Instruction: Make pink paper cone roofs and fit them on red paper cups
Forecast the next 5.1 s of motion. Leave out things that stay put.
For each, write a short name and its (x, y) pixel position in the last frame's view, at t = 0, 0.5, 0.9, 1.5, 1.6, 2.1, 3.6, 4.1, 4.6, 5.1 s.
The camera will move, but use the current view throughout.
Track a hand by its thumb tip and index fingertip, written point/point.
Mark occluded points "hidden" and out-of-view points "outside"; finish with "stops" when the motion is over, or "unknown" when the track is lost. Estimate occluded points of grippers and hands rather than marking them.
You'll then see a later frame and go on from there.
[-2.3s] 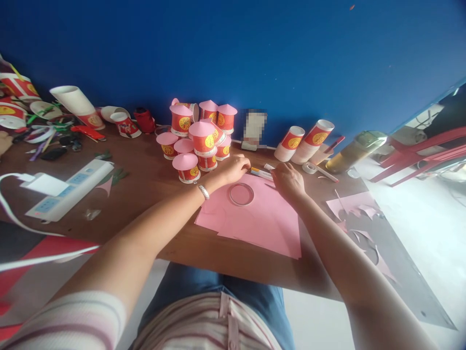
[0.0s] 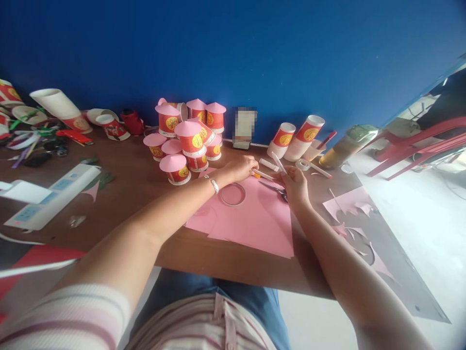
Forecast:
white pen with orange end: (280, 164) (265, 181) (266, 180) (227, 175) (222, 177) (219, 179) (257, 193) (256, 209) (249, 218) (254, 171)
left hand: (252, 171)/(255, 172) (232, 190)/(234, 190) (240, 238)/(250, 201) (241, 235)/(250, 200) (242, 235)/(250, 201) (242, 237)/(248, 200) (240, 232)/(248, 201) stops
right hand: (279, 169)/(282, 170) (267, 177)/(268, 180) (271, 176)/(273, 179) (227, 160)/(235, 168) (215, 163)/(226, 170) (209, 166)/(220, 171) (261, 193)/(260, 196) (259, 212)/(256, 211) (250, 222)/(245, 221) (259, 199)/(253, 188)

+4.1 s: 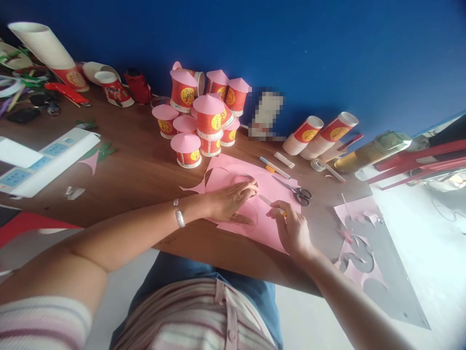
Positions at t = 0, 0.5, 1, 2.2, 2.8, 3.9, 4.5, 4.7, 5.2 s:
white pen with orange end: (271, 205) (264, 214) (277, 166) hidden (249, 175) (233, 206) (228, 206) (221, 203) (215, 193)
left hand: (251, 226)/(260, 198) (254, 225)/(259, 196) (252, 226)/(260, 197) (244, 171)/(248, 176) (239, 169)/(238, 172) (237, 206)/(245, 207) (233, 206)/(238, 206) (225, 203)/(230, 203) (221, 194)/(225, 192)
right hand: (274, 209)/(270, 207) (265, 219)/(260, 216) (277, 196)/(273, 183) (250, 196)/(247, 180) (251, 197)/(247, 166) (253, 196)/(245, 174) stops

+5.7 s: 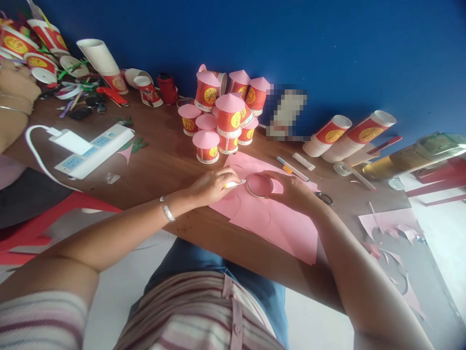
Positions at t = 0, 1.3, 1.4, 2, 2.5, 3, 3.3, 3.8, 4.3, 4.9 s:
white pen with orange end: (233, 184) (270, 154) (274, 157) (261, 154) (261, 155) (263, 162) (269, 161) (283, 164) stops
orange pen cap: (287, 169) (287, 169) (287, 169) (285, 168) (291, 164) (279, 171) (287, 167) (294, 172) stops
left hand: (237, 184)/(241, 183) (279, 158)/(278, 154) (285, 164)/(279, 158) (266, 154)/(260, 152) (266, 155)/(259, 153) (271, 163)/(264, 161) (270, 165)/(266, 155) (262, 172)/(266, 168) (260, 200)/(274, 168) (255, 197)/(266, 175)
right hand: (265, 194)/(260, 174) (290, 171)/(290, 160) (283, 169)/(282, 158) (287, 168)/(282, 169) (291, 163)/(289, 163) (281, 169)/(279, 168) (285, 166)/(283, 164) (298, 173)/(292, 171) (297, 178)/(295, 173) (314, 197)/(313, 189)

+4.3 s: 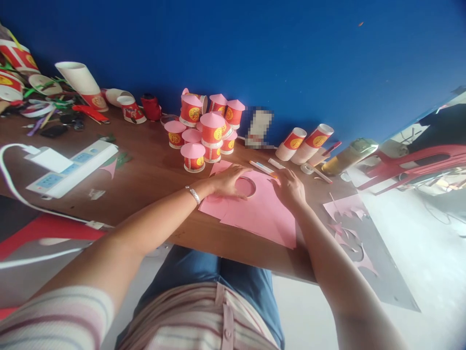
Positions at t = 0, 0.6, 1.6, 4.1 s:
thin tape ring: (245, 187) (245, 187) (164, 172) (165, 170)
black-handled scissors: hidden (292, 192) (292, 194) (326, 209)
left hand: (246, 200)/(254, 172) (241, 198)/(249, 178) (166, 180)/(163, 164) (236, 185)/(220, 187)
right hand: (274, 179)/(272, 175) (289, 193)/(288, 187) (294, 196)/(288, 191) (307, 197)/(301, 189)

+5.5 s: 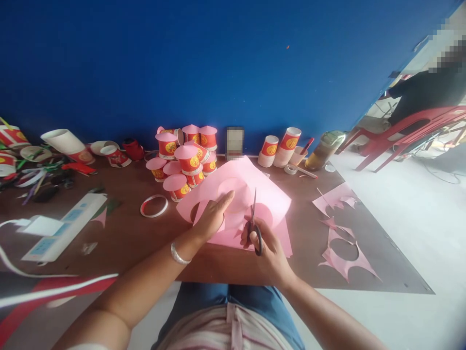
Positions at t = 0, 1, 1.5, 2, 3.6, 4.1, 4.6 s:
black-handled scissors: (253, 224) (251, 221) (253, 222) (255, 224) (255, 221) (256, 221) (254, 214)
left hand: (231, 196)/(233, 201) (235, 207)/(229, 216) (237, 201)/(225, 221) (233, 205)/(230, 213) unknown
right hand: (251, 229)/(243, 220) (250, 226)/(242, 224) (252, 227)/(243, 223) (254, 231)/(244, 224) (255, 223)/(244, 219) (257, 223)/(244, 223) (254, 215)/(243, 215)

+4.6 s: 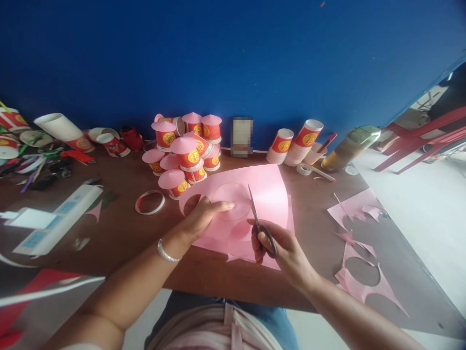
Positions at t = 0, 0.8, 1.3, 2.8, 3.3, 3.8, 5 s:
right hand: (258, 230)/(245, 224) (259, 228)/(246, 229) (257, 229)/(245, 223) (259, 233)/(244, 225) (260, 232)/(245, 226) (259, 233)/(245, 227) (262, 239)/(248, 232)

